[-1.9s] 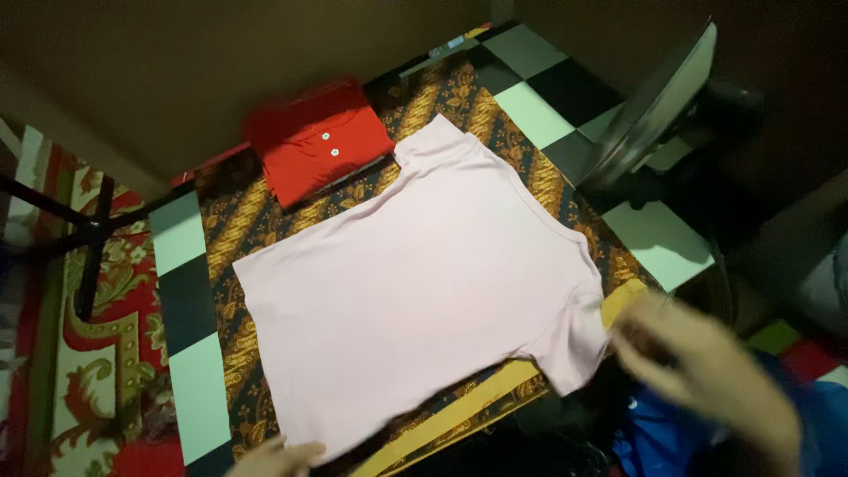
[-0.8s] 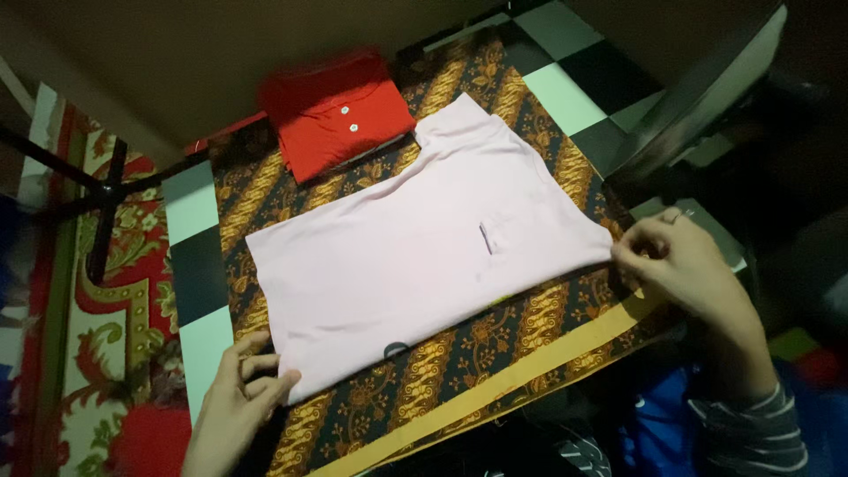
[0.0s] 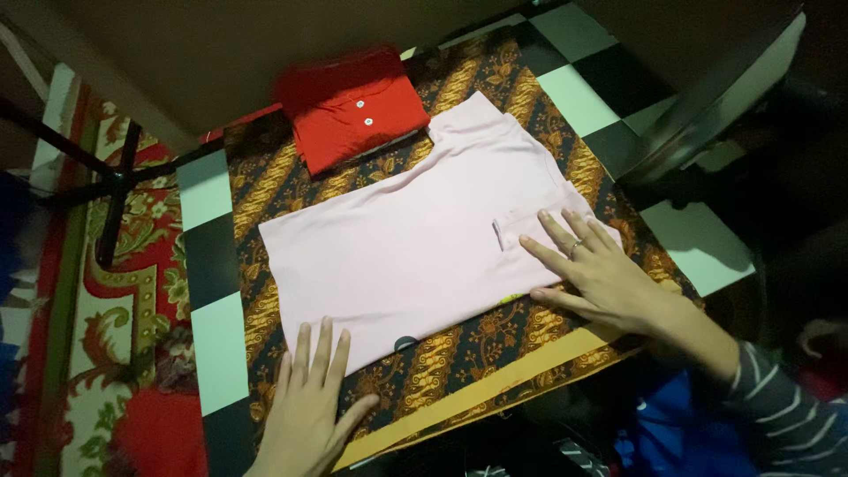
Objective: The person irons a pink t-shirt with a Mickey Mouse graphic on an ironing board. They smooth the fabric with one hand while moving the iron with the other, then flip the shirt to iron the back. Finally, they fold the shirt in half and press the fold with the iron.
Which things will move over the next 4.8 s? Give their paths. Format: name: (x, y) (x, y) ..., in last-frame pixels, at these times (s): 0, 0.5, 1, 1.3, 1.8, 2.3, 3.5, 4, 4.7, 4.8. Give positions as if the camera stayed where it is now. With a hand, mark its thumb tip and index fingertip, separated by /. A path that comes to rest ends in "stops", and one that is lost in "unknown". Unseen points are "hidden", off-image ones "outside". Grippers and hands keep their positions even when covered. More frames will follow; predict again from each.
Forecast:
pink t-shirt: (431, 248) (434, 251) (429, 254) (439, 263) (440, 273) (442, 267) (446, 274) stops
clothes iron: (729, 117) (729, 117) (729, 117) (729, 117) (729, 117) (729, 117) (729, 117) (720, 117) (397, 270) (389, 259)
left hand: (370, 398)/(342, 332) (276, 259)/(273, 235) (271, 238)/(269, 227) (280, 313)/(284, 295) (282, 326)/(285, 305) (335, 331)/(330, 298) (537, 260)/(489, 183) (435, 293)/(407, 235) (321, 344)/(275, 302) (321, 345)/(280, 306)
right hand: (537, 300)/(524, 241) (486, 131)/(487, 106) (496, 98)/(497, 81) (574, 201)/(567, 190) (608, 251)/(598, 232) (576, 265)/(570, 230) (607, 190)/(614, 142) (767, 131)/(794, 105) (365, 279)/(390, 230) (353, 267)/(379, 218)

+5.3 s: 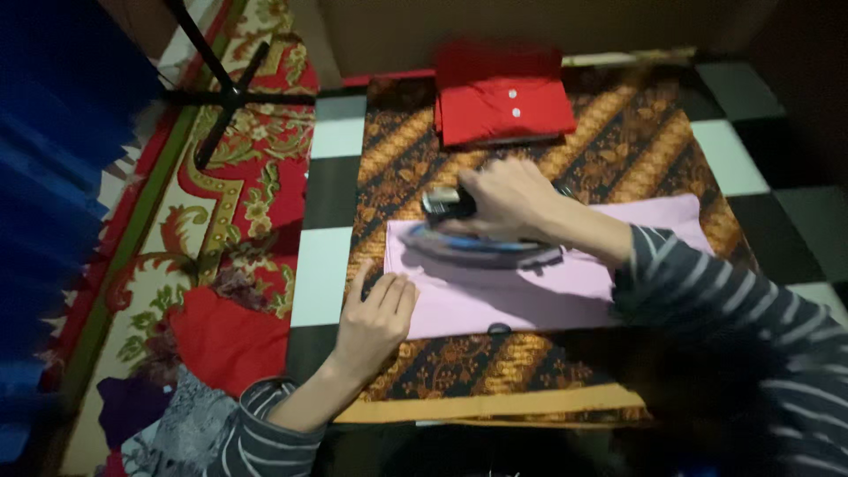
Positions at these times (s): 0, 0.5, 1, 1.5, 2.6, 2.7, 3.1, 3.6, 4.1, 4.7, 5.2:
clothes iron: (484, 232) (501, 222) (628, 226) (466, 241) (654, 250) (649, 259) (645, 249) (592, 253) (495, 231) (448, 226) (442, 285)
left hand: (412, 294)/(406, 285) (413, 297)/(400, 297) (408, 295)/(399, 292) (392, 298)/(397, 278) (393, 293)/(392, 275) (400, 287)/(391, 267) (418, 269)/(411, 222) (410, 269)/(404, 223) (406, 268)/(390, 221) (361, 237)/(339, 200) (323, 237)/(338, 194)
right hand: (446, 237)/(477, 199) (465, 237)/(491, 190) (596, 231)/(606, 173) (429, 249)/(458, 204) (622, 250)/(649, 218) (624, 259)/(646, 224) (611, 243)/(643, 215) (564, 256)/(575, 210) (458, 239)/(495, 198) (414, 231)/(448, 187) (410, 296)/(439, 249)

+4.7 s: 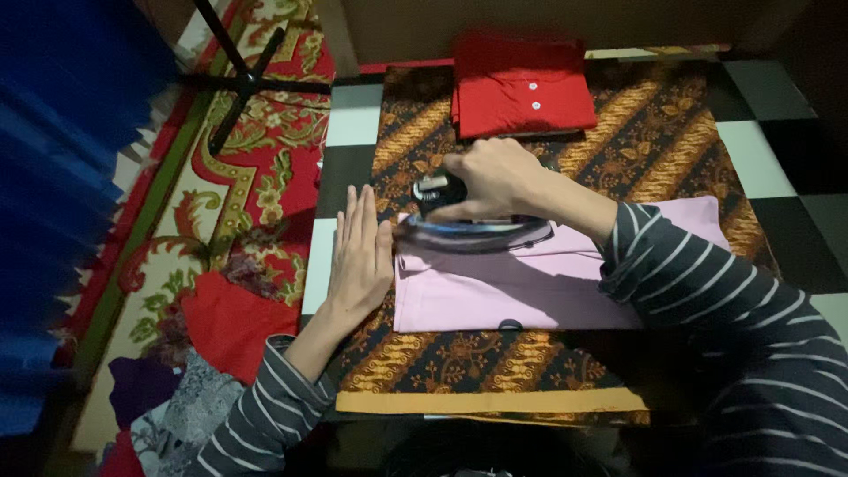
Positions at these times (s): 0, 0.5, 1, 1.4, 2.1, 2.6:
clothes iron: (474, 219) (469, 276) (636, 264) (703, 257) (678, 246) (711, 241)
left hand: (385, 225)/(365, 187) (350, 222)/(366, 180) (457, 254)/(450, 207) (488, 274)/(472, 223) stops
right hand: (437, 222)/(474, 180) (431, 287)/(462, 242) (602, 265)/(636, 229) (673, 214)/(734, 188) (660, 194)/(687, 196) (710, 186)/(756, 172)

